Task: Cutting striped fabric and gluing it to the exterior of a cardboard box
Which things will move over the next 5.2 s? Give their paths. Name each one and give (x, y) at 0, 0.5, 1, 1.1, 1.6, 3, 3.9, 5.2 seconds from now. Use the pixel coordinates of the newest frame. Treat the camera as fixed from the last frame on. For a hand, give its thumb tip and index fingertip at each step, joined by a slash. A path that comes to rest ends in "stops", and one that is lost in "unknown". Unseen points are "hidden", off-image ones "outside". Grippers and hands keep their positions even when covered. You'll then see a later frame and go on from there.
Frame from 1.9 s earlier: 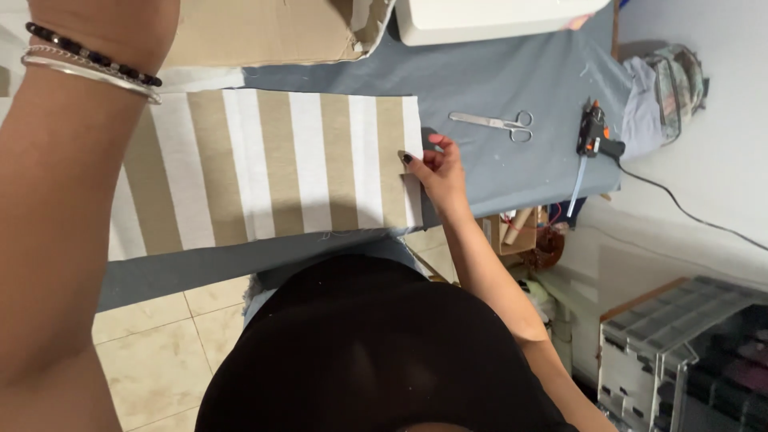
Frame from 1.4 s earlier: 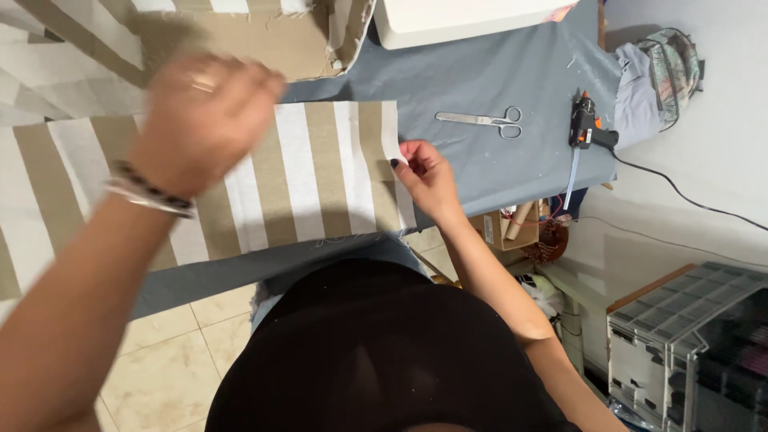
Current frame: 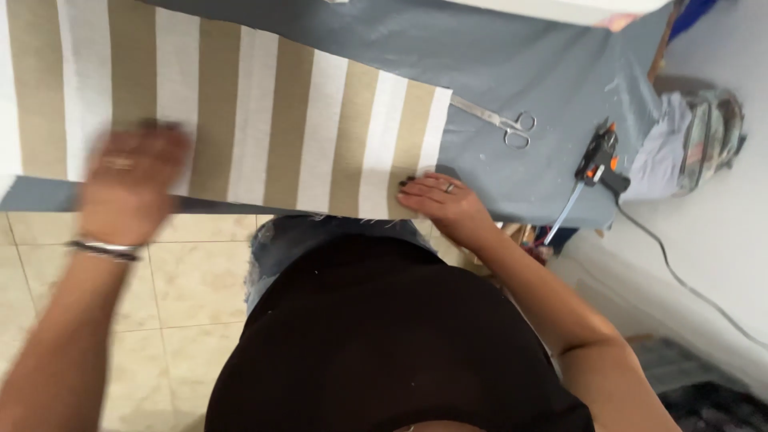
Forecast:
long beige and white striped fabric strip: (204, 114) (242, 105) (208, 90) (199, 88) (195, 100) (195, 96) (207, 106) (168, 104)
right hand: (415, 198)/(398, 198) (452, 165)/(453, 162) (443, 155)/(454, 161) (443, 153)/(456, 159) (438, 148)/(451, 157) (445, 149)/(458, 155) (422, 154)/(421, 138) (319, 193)/(313, 142)

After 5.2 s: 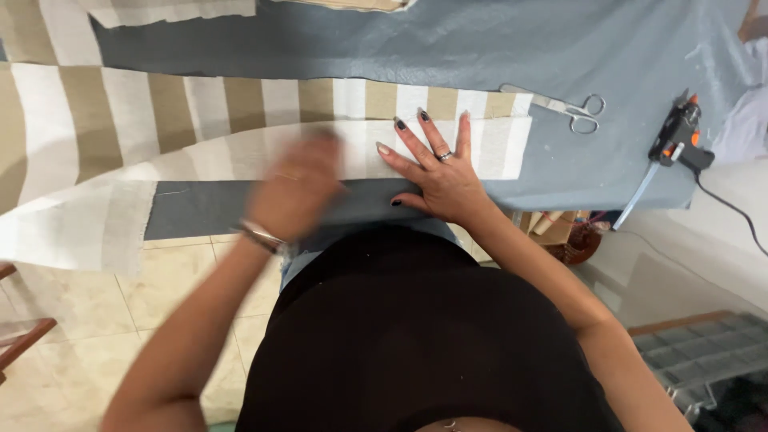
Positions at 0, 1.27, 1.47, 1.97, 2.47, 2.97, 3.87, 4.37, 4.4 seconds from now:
long beige and white striped fabric strip: (246, 132) (319, 136) (330, 136) (346, 140) (345, 134) (339, 134) (322, 133) (312, 128) (311, 128)
silver metal scissors: (558, 107) (558, 107) (568, 116) (561, 119) (539, 202) (500, 180) (489, 183) (474, 182) (473, 182)
right hand: (386, 201)/(379, 152) (571, 161)/(572, 130) (605, 142)/(604, 110) (603, 144)/(598, 116) (559, 237)/(582, 200) (519, 212)/(540, 176) (513, 208)/(527, 176) (492, 205)/(515, 174) (491, 204)/(516, 174)

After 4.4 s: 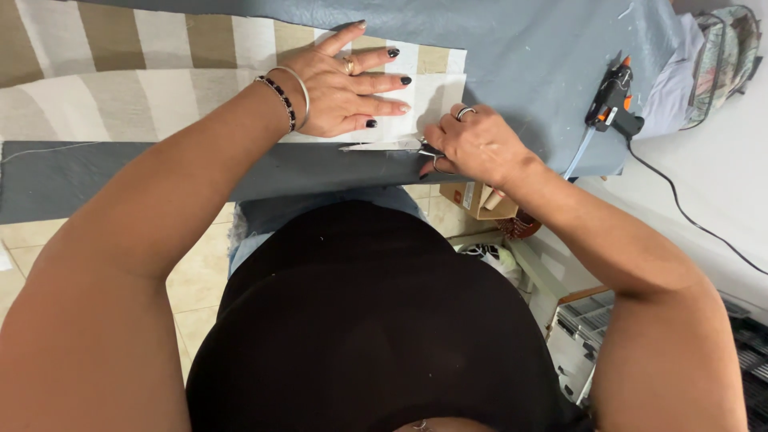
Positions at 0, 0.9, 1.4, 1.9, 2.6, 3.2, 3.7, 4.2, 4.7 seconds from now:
long beige and white striped fabric strip: (198, 78) (186, 75) (152, 65) (120, 66) (113, 66) (97, 62) (90, 57) (95, 59) (2, 57)
silver metal scissors: (403, 145) (350, 145) (346, 169) (347, 168) (307, 147) (305, 148) (288, 149) (304, 167) (503, 68)
left hand: (373, 120)/(406, 111) (372, 121)/(391, 112) (310, 108)/(360, 84) (251, 91)/(249, 85) (271, 101)/(253, 80) (268, 97)/(250, 68) (268, 97)/(251, 67) (264, 96)/(252, 65) outside
right hand: (422, 169)/(446, 135) (370, 172)/(391, 133) (369, 205)/(395, 160) (376, 200)/(397, 174) (332, 173)/(353, 138) (327, 172)/(348, 134) (309, 180)/(336, 140) (332, 199)/(356, 166) (451, 99)/(451, 63)

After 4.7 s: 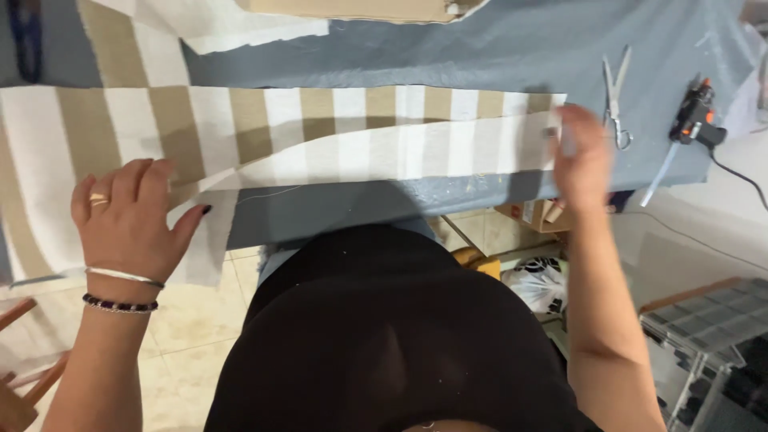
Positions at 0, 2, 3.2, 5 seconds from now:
long beige and white striped fabric strip: (264, 138) (275, 165) (286, 179) (332, 166)
right hand: (563, 133)/(566, 106) (576, 126)/(589, 128) (516, 167)/(526, 150) outside

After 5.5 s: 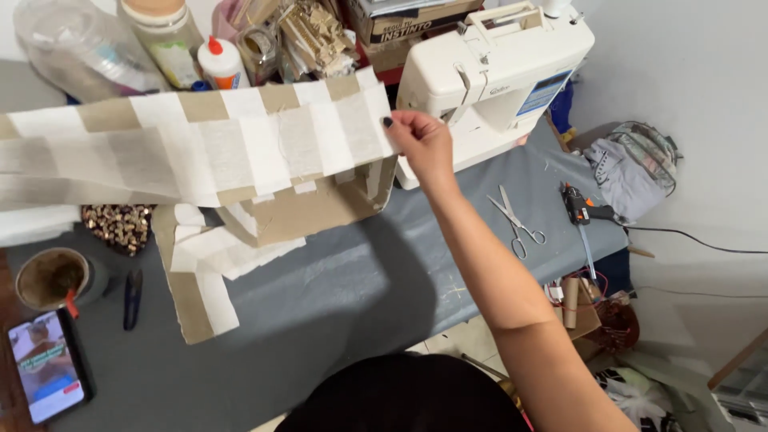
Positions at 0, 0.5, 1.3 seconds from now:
long beige and white striped fabric strip: (168, 146) (179, 174) (159, 166)
right hand: (385, 121)/(389, 119) (385, 139)/(390, 128) (381, 126)/(384, 121)

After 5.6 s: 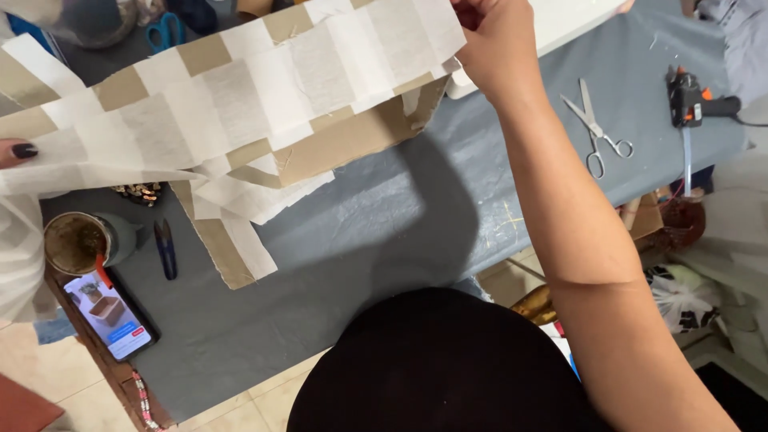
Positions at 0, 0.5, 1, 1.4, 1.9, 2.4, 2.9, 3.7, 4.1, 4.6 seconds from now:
long beige and white striped fabric strip: (192, 110) (204, 108) (170, 126) (157, 128) (155, 127) (79, 194) (389, 269) (408, 238) (394, 233) (365, 245)
right hand: (435, 25)/(427, 11) (445, 29)/(473, 33) (451, 42)/(438, 31) (452, 37)/(443, 24) (450, 26)/(443, 14) (483, 39)/(486, 32) (577, 148)/(580, 139) (610, 132)/(617, 122) (659, 110)/(672, 106) (599, 132)/(607, 128)

